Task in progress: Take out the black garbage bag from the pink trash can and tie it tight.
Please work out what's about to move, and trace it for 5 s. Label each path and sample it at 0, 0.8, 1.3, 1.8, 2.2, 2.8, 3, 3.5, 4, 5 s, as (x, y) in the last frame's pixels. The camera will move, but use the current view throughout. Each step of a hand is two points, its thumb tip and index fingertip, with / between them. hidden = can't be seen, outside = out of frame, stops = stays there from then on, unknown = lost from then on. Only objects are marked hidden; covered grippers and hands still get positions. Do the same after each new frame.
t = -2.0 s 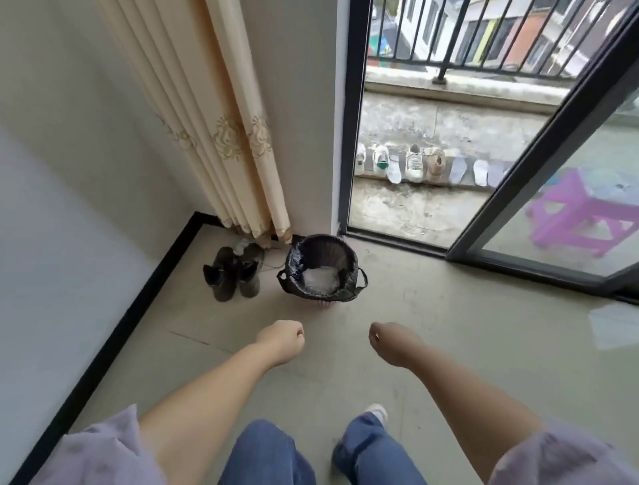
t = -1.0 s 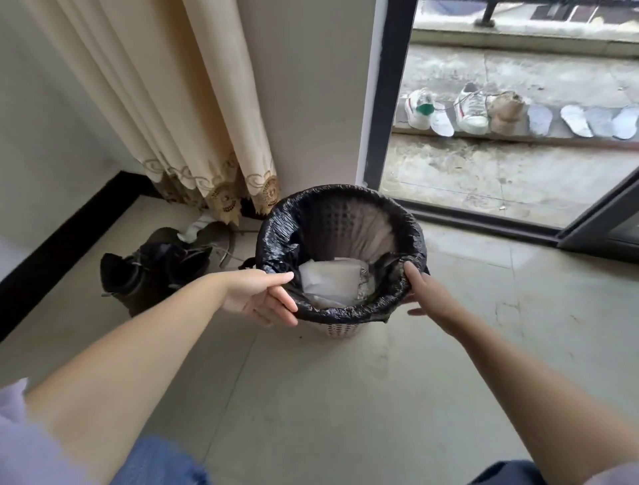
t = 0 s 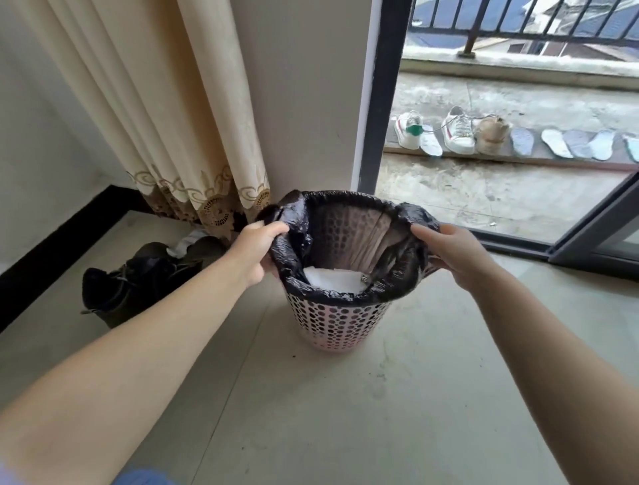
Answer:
black garbage bag: (344, 250) (344, 285) (353, 307) (348, 308) (349, 314) (353, 326) (349, 332) (329, 281) (408, 150) (421, 345)
pink perforated trash can: (337, 292) (337, 292) (337, 292) (337, 292) (337, 292) (337, 292) (337, 292) (324, 282) (290, 241) (317, 260)
left hand: (289, 230)/(292, 226) (311, 220)/(314, 229) (361, 258)/(354, 266) (328, 206)/(330, 245) (325, 264)/(346, 263) (358, 271)/(370, 269) (318, 264)/(331, 260) (257, 283)/(255, 266) (249, 265)/(240, 259) (353, 252)/(383, 261)
right hand: (409, 228)/(410, 237) (378, 277)/(357, 285) (367, 266)/(350, 233) (363, 263)/(352, 261) (354, 264)/(349, 261) (349, 288)/(341, 266) (369, 291)/(357, 290) (359, 237)/(344, 226) (485, 54)/(467, 31) (416, 296)/(412, 271)

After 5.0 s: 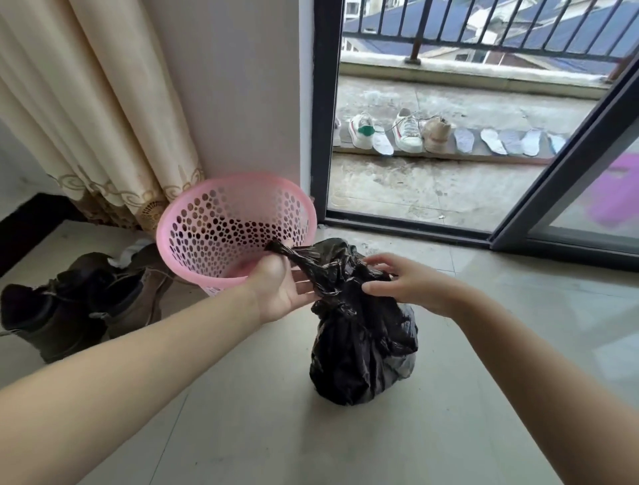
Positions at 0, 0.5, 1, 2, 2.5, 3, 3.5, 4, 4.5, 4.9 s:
black garbage bag: (359, 330) (346, 320) (335, 322) (328, 328) (339, 342) (340, 339) (342, 352) (343, 358) (346, 364) (344, 370)
left hand: (296, 246)/(326, 253) (273, 190)/(287, 189) (291, 174)/(310, 176) (336, 251)/(353, 242) (388, 221)/(401, 196) (351, 254)/(353, 233) (349, 273)/(350, 273) (347, 259)/(340, 281) (244, 344)/(234, 357) (220, 335)/(211, 338)
right hand: (359, 285)/(357, 262) (380, 292)/(392, 286) (381, 254)/(360, 246) (438, 182)/(426, 190) (353, 225)/(351, 251) (383, 217)/(363, 210) (358, 277)/(358, 280) (359, 237)/(348, 251) (450, 307)/(442, 309) (460, 333)/(454, 344)

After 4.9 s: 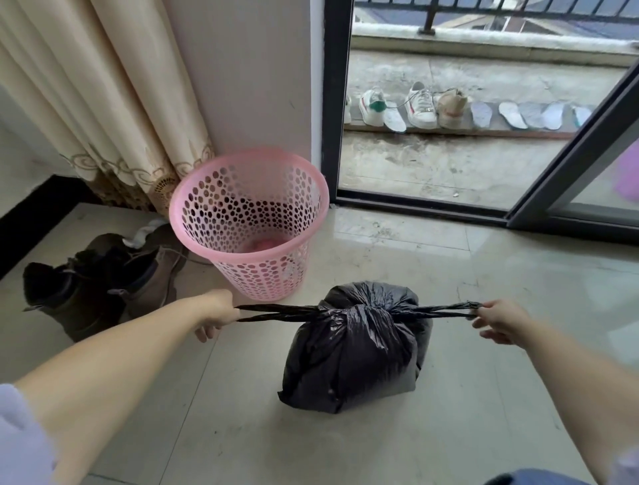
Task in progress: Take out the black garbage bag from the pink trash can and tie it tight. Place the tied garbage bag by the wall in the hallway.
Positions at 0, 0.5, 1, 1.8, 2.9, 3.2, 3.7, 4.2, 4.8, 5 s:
left hand: (234, 311)/(225, 315) (357, 252)/(367, 242) (365, 258)/(369, 266) (368, 284)/(351, 292) unknown
right hand: (475, 310)/(469, 321) (389, 235)/(376, 243) (364, 256)/(370, 267) (378, 286)/(388, 291) unknown

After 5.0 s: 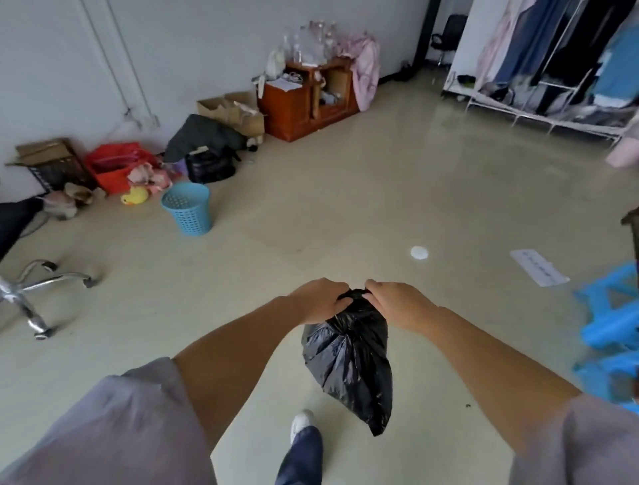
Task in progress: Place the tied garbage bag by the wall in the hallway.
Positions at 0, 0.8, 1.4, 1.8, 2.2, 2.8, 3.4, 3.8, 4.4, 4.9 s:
black garbage bag: (350, 358) (412, 198) (394, 136) (393, 112) (401, 92) (407, 75) (433, 65) (432, 59) (437, 49) (427, 43)
left hand: (349, 296)/(341, 301) (420, 164)/(412, 168) (402, 115)/(396, 121) (399, 94)/(393, 99) (403, 78)/(399, 80) (412, 63)/(408, 67) (432, 56)/(428, 59) (435, 49)/(432, 52) (437, 42)/(435, 43) (428, 37)/(425, 39)
right hand: (364, 291)/(374, 291) (430, 165)/(435, 171) (409, 116)/(413, 120) (405, 94)/(409, 98) (408, 78)/(411, 80) (416, 64)/(418, 66) (436, 56)/(438, 56) (439, 49)/(441, 50) (440, 41)/(442, 42) (430, 36)/(432, 37)

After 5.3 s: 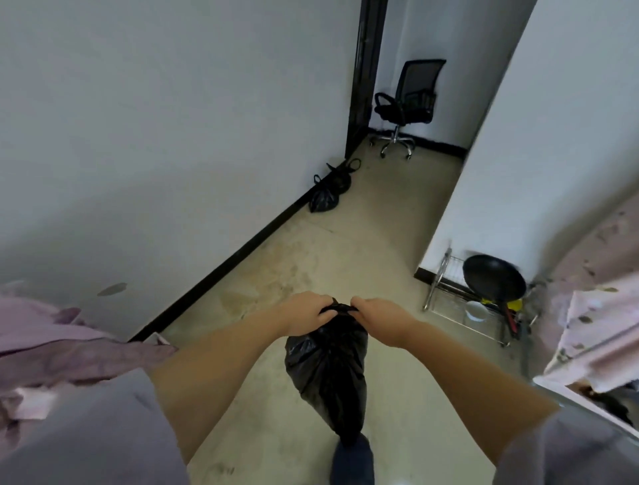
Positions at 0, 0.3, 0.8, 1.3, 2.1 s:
black garbage bag: (329, 370) (349, 275) (341, 195) (327, 150) (314, 164)
left hand: (334, 309)/(324, 315) (347, 225)/(339, 234) (339, 168)/(333, 175) (325, 136)/(321, 142) (291, 143)/(293, 141)
right hand: (349, 309)/(361, 314) (357, 225)/(366, 229) (347, 166)/(353, 168) (332, 134)/(334, 136) (305, 154)/(306, 158)

